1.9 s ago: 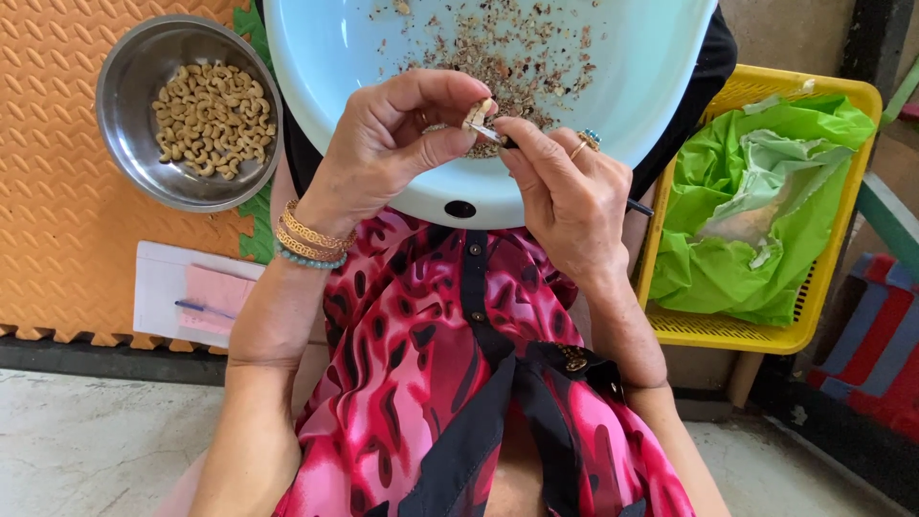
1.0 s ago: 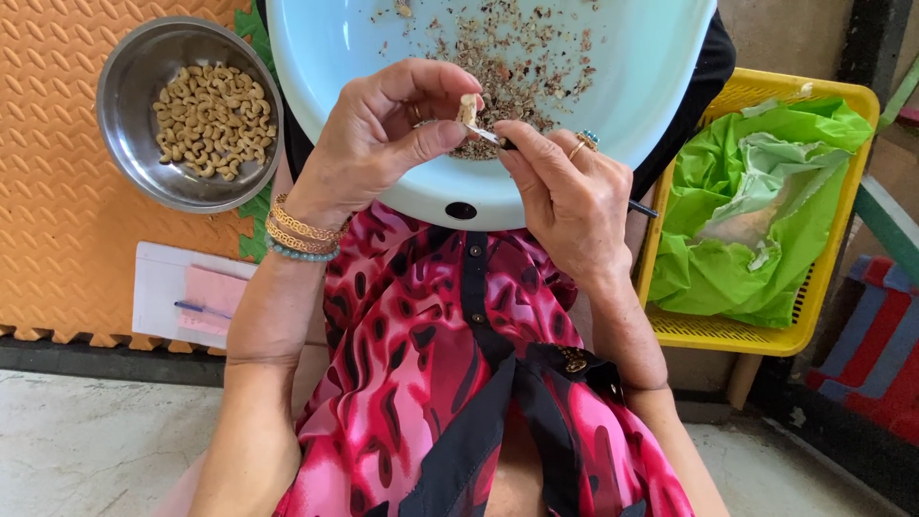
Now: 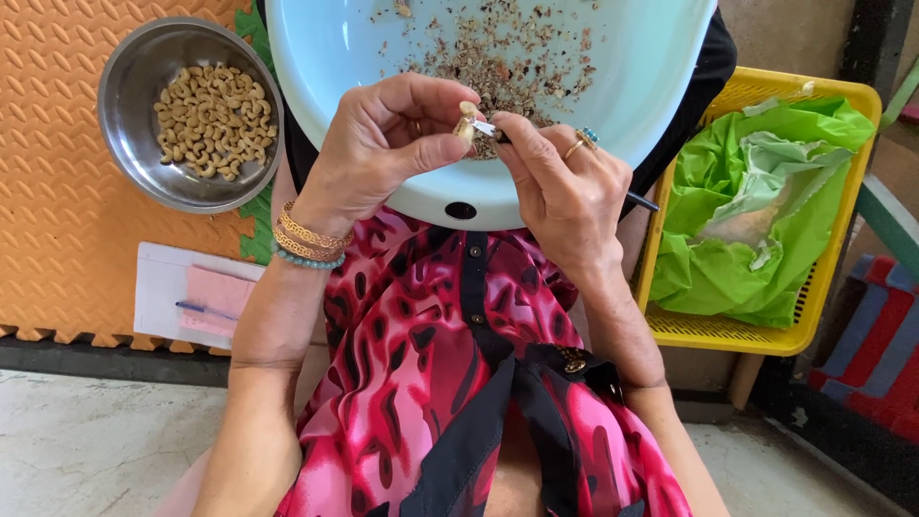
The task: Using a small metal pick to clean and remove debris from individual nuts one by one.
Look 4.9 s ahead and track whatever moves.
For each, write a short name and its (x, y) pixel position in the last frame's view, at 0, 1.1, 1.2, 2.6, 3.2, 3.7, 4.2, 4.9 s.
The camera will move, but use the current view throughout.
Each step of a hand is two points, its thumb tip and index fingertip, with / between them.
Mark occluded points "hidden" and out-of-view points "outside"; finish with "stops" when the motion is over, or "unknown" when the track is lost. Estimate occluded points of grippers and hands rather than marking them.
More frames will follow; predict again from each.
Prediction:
pale cashew nut: (465, 121) (464, 120) (465, 120) (465, 121) (470, 112) (477, 108) stops
small black-handled metal pick knife: (500, 135) (499, 132) (499, 133) (510, 137) stops
left hand: (466, 147)/(472, 100) (459, 143)/(470, 107) (457, 143)/(468, 107) (458, 137)/(473, 102) (453, 107)/(478, 98) (458, 104)/(475, 101) stops
right hand: (502, 138)/(505, 115) (503, 135)/(503, 116) (503, 136)/(503, 114) (517, 143)/(504, 124) stops

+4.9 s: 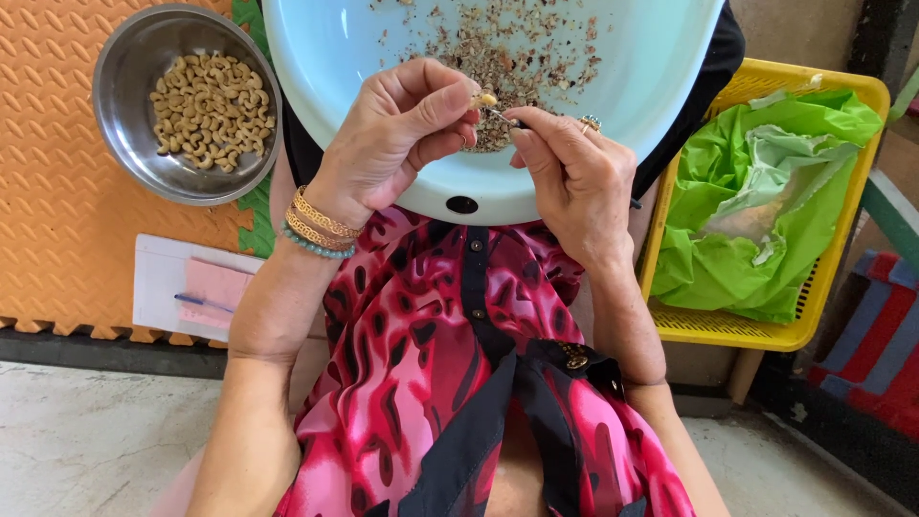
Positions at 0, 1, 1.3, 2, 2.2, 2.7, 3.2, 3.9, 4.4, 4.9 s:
pale cashew nut: (485, 101) (478, 105) (502, 107) (510, 140) (508, 144) (505, 129) (504, 113) (495, 111) (492, 113) (483, 118)
small black-handled metal pick knife: (515, 124) (520, 130) (538, 123) (543, 128) (536, 130) (534, 133) (524, 134) (521, 142) (515, 138) (506, 133)
left hand: (463, 95)/(470, 96) (469, 99)/(479, 80) (493, 120)/(487, 97) (494, 153)/(507, 130) (495, 154)/(506, 135) (491, 140)/(501, 117) (492, 138)/(497, 110) (485, 135)/(488, 107) (481, 137)/(487, 111) (470, 136)/(480, 116)
right hand: (520, 131)/(510, 114) (525, 138)/(515, 119) (514, 134)/(524, 112) (521, 135)/(529, 120) (520, 135)/(527, 122) (520, 139)/(524, 115) (523, 142)/(520, 111) (525, 150)/(522, 122) (518, 146)/(523, 116) (509, 140)/(516, 109)

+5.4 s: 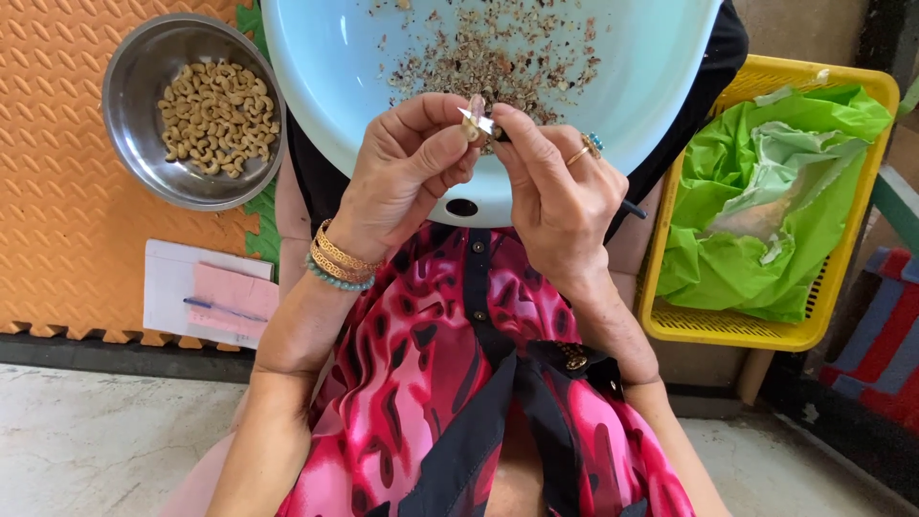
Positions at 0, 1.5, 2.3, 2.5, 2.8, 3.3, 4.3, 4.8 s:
pale cashew nut: (474, 118) (473, 136) (473, 118) (473, 120) (473, 124) (483, 145) (476, 122) (478, 128)
small black-handled metal pick knife: (498, 131) (506, 132) (510, 145) (509, 146) (507, 144) (509, 134) (514, 155) (513, 160)
left hand: (462, 138)/(470, 118) (470, 160)/(468, 132) (474, 144)/(464, 120) (474, 143)/(464, 122) (472, 145)/(465, 126) (479, 166)/(473, 145) (468, 147)/(470, 122) (462, 137)/(474, 129)
right hand: (501, 139)/(506, 110) (510, 140)/(516, 108) (515, 153)/(517, 124) (514, 154)/(515, 125) (515, 153)/(515, 124) (511, 143)/(515, 112) (516, 162)/(518, 133) (520, 163)/(512, 139)

